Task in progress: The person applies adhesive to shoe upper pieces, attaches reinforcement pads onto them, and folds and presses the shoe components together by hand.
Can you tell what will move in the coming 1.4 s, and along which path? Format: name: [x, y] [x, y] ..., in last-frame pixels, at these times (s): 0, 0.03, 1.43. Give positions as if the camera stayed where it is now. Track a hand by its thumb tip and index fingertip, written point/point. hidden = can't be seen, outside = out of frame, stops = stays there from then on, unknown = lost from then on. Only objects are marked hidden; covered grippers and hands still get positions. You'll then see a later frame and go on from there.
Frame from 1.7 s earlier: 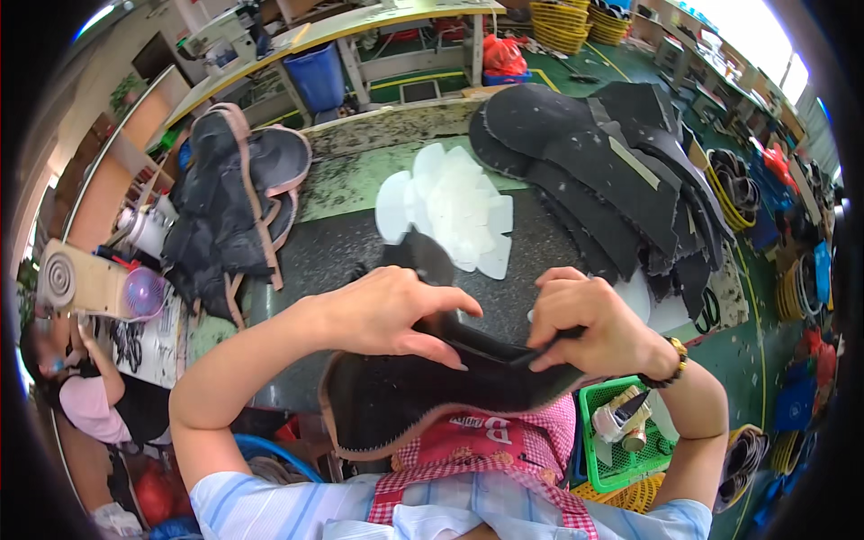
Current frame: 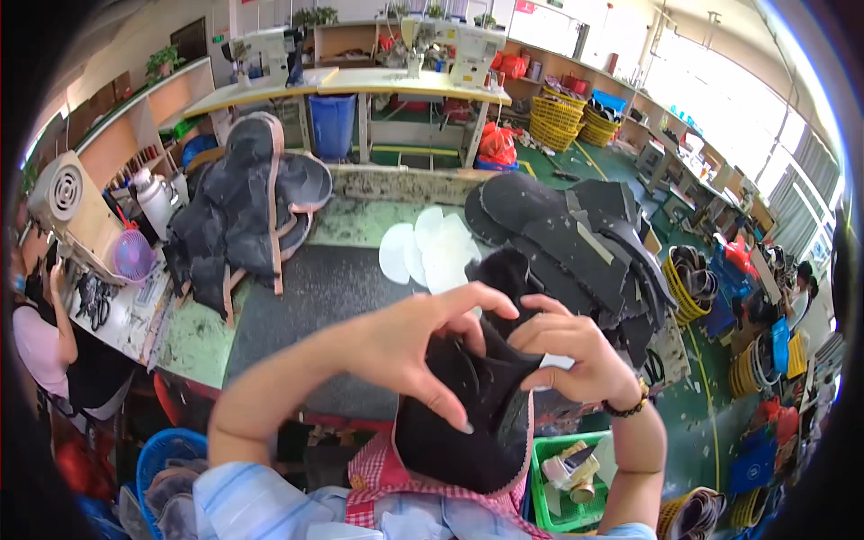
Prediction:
black shoe upper with pink edging: [470, 398] [471, 396] [472, 415]
left hand: [475, 413]/[492, 344] [469, 412]/[493, 336] [465, 386]/[464, 361]
right hand: [520, 396]/[519, 365] [522, 396]/[520, 362] [502, 392]/[550, 378]

